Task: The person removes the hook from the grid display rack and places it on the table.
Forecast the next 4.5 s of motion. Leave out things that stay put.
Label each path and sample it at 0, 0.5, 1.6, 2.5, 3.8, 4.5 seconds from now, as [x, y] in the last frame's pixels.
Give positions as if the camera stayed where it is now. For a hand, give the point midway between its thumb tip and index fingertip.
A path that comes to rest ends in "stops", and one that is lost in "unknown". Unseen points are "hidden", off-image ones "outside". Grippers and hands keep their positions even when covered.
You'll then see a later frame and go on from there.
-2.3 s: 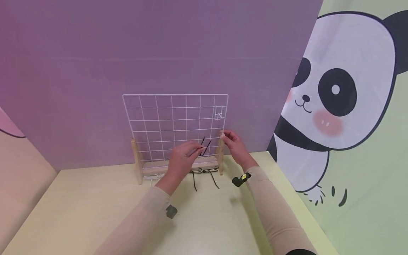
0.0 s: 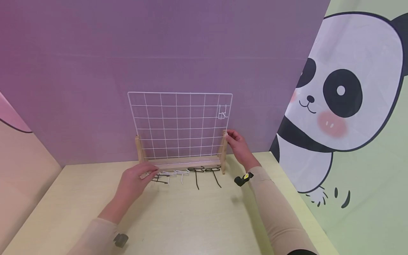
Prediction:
black metal hook: [158, 178] [156, 182] [156, 184] [156, 185] [156, 189] [157, 191]
left hand: [153, 170] [150, 174] [151, 185] [153, 190] [155, 198] [154, 198]

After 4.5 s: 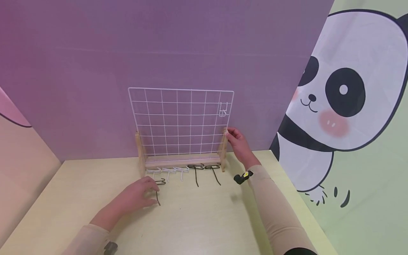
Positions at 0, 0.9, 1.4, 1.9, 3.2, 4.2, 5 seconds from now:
black metal hook: [157, 188] [165, 191] stops
white metal hook: [223, 110] [223, 110] [223, 110] [223, 110] [223, 108] [211, 120] [202, 126]
left hand: [154, 195] [179, 166] [204, 135] [218, 118] [221, 111] [207, 123] [196, 127]

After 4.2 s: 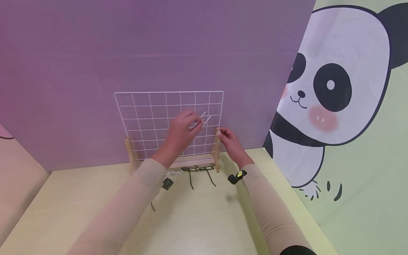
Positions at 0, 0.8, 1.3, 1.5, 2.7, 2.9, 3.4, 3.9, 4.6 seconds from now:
white metal hook: [203, 120] [194, 127] [188, 131] [186, 132] [176, 145] [175, 149] [172, 156] [172, 164] [174, 176]
left hand: [197, 123] [187, 129] [181, 132] [178, 134] [168, 146] [168, 150] [166, 157] [165, 164] [168, 177]

